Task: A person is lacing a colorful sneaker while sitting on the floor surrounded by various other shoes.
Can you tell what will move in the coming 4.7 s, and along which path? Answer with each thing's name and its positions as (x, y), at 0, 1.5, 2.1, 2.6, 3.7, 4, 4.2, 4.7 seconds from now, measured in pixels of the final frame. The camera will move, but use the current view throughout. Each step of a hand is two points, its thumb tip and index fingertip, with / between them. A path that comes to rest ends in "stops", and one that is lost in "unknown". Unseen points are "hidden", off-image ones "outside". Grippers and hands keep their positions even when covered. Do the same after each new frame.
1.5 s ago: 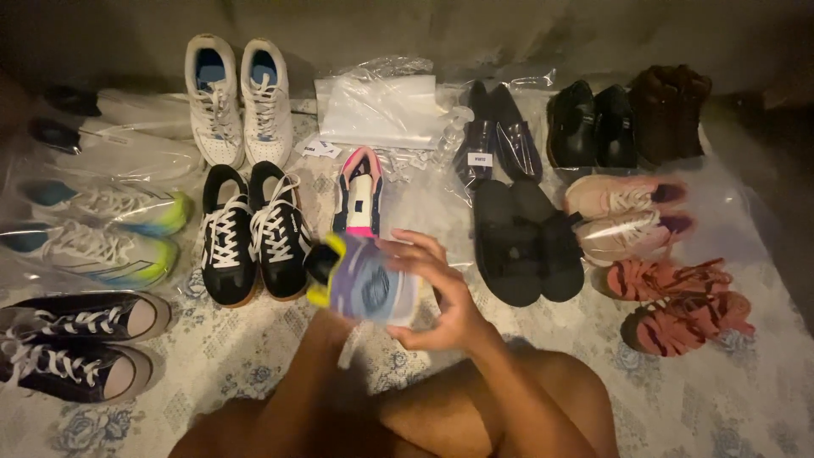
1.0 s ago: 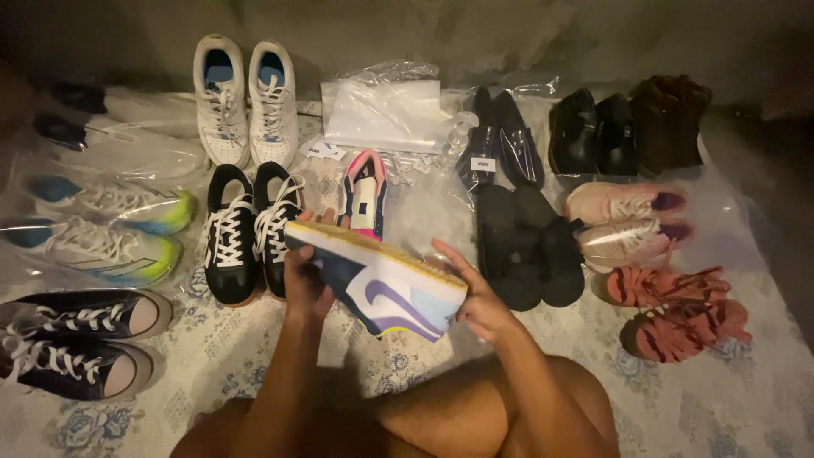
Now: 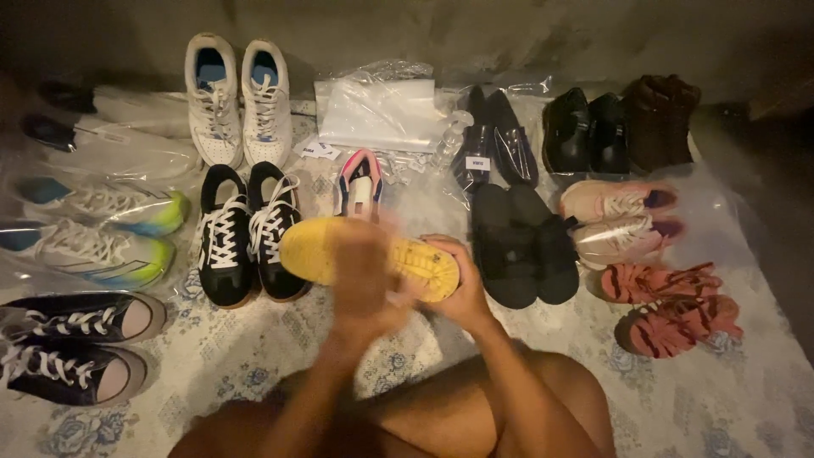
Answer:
purple, navy and white sneaker with yellow collar: (375, 258) (397, 236) (398, 241) (395, 240) (414, 286) (408, 301) (406, 311) (404, 310)
left hand: (423, 277)/(402, 226) (353, 236)/(335, 221) (316, 218)/(342, 230) (416, 259)/(364, 249) (420, 273)/(430, 259) (405, 266)/(408, 254) (404, 262)/(398, 252) (395, 245)/(393, 265)
right hand: (412, 292)/(436, 244) (472, 232)/(452, 225) (447, 247)/(474, 212) (450, 253)/(468, 233) (411, 338)/(420, 294) (415, 332)/(413, 315) (412, 283)/(425, 257) (421, 248)/(415, 257)

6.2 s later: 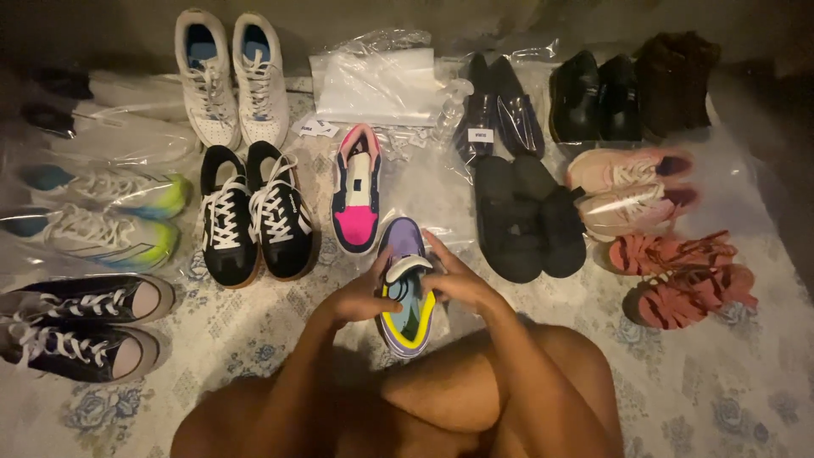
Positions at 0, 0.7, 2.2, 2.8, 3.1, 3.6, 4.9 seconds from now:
black shoelace: (406, 296) hidden hidden (461, 254) (464, 260) (458, 266) (460, 275)
left hand: (408, 305)/(398, 255) (383, 308)/(397, 268) (392, 245)/(386, 256) (396, 256)/(393, 257) (391, 292)/(401, 248) (389, 291)/(402, 250) (385, 287)/(400, 259)
right hand: (414, 290)/(415, 241) (435, 322)/(415, 260) (398, 294)/(402, 302) (477, 254)/(466, 243) (475, 265)/(471, 254) (441, 304)/(448, 313) (408, 281)/(414, 272)

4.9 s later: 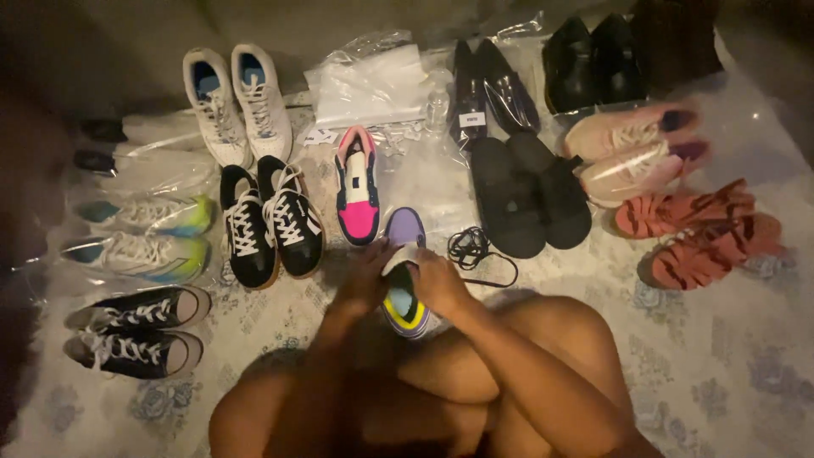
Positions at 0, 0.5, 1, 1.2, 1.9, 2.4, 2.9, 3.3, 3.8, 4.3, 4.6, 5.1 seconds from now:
purple, navy and white sneaker with yellow collar: (407, 271) (409, 272) (408, 272) (407, 274) (407, 266) (419, 252) (378, 248) (397, 248) (418, 229) (436, 220) (402, 214) (378, 279)
left hand: (388, 275)/(398, 246) (393, 287)/(406, 264) (380, 281)/(378, 252) (377, 282)/(378, 262) (388, 275)/(391, 263) (357, 257)/(355, 249) (325, 249)/(323, 237) (390, 298)/(339, 229) (376, 285)/(368, 249) (416, 291)/(415, 276) (431, 308)/(393, 249) (368, 317)/(352, 268)
right hand: (407, 266)/(413, 258) (416, 285)/(418, 267) (412, 283)/(402, 257) (401, 297)/(397, 259) (379, 306)/(405, 258) (429, 268)/(433, 207) (434, 213)/(438, 213) (458, 192)/(445, 203) (483, 195)/(490, 178) (486, 201)/(466, 188) (402, 277)/(411, 233) (421, 318)/(396, 254)

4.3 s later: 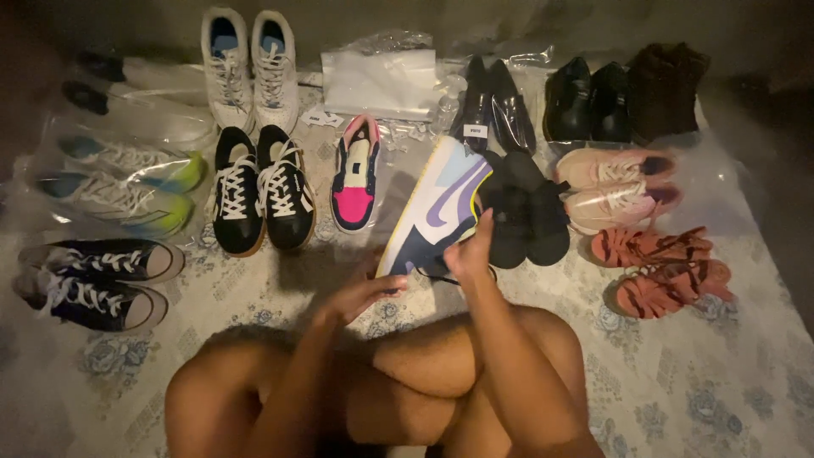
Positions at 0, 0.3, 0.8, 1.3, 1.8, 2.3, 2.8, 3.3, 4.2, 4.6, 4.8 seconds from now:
purple, navy and white sneaker with yellow collar: (435, 214) (405, 202) (372, 260) (369, 272) (383, 253) (375, 256) (385, 259) (385, 251) stops
black shoelace: (456, 258) (456, 258) (456, 258) (456, 258) (456, 258) (456, 258) (456, 258) (447, 255) (445, 250) (398, 250) (398, 240)
left hand: (408, 276)/(407, 264) (420, 294)/(389, 235) (356, 295)/(347, 246) (353, 302)/(343, 245) (353, 259)/(338, 213) (396, 251)/(373, 207) (392, 253)/(375, 217) (373, 250)/(370, 216) (369, 246)/(371, 236) (394, 260)/(394, 231) (387, 250)/(391, 237)
right hand: (483, 205)/(465, 191) (393, 263)/(408, 223) (407, 304)/(391, 240) (396, 301)/(376, 249) (383, 293)/(391, 234) (367, 272)/(408, 234) (370, 254)/(403, 238) (436, 263)/(438, 245) (447, 238)/(447, 228) (404, 245)/(404, 226) (417, 229)/(418, 228)

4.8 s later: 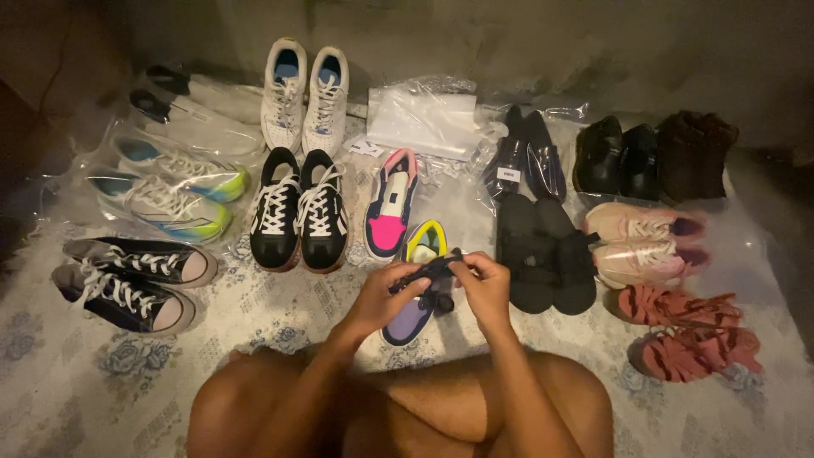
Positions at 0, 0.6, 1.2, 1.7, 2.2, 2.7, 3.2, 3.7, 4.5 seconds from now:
black shoelace: (435, 275) (419, 268) (427, 265) (422, 272) (422, 269) (423, 274) (419, 273) (422, 283) (421, 284)
left hand: (425, 284)/(430, 271) (325, 230)/(337, 244) (258, 236)/(279, 233) (351, 284)/(333, 267) (400, 277)/(403, 263) (410, 279)/(408, 264) (353, 249)/(351, 249) (351, 259)/(336, 239) (417, 284)/(420, 280)
right hand: (453, 266)/(454, 264) (494, 254)/(472, 261) (555, 247)/(533, 241) (488, 272)/(509, 250) (451, 274)/(460, 237) (430, 296)/(437, 296) (534, 244)/(524, 252) (494, 275)/(504, 273) (430, 295)/(434, 290)

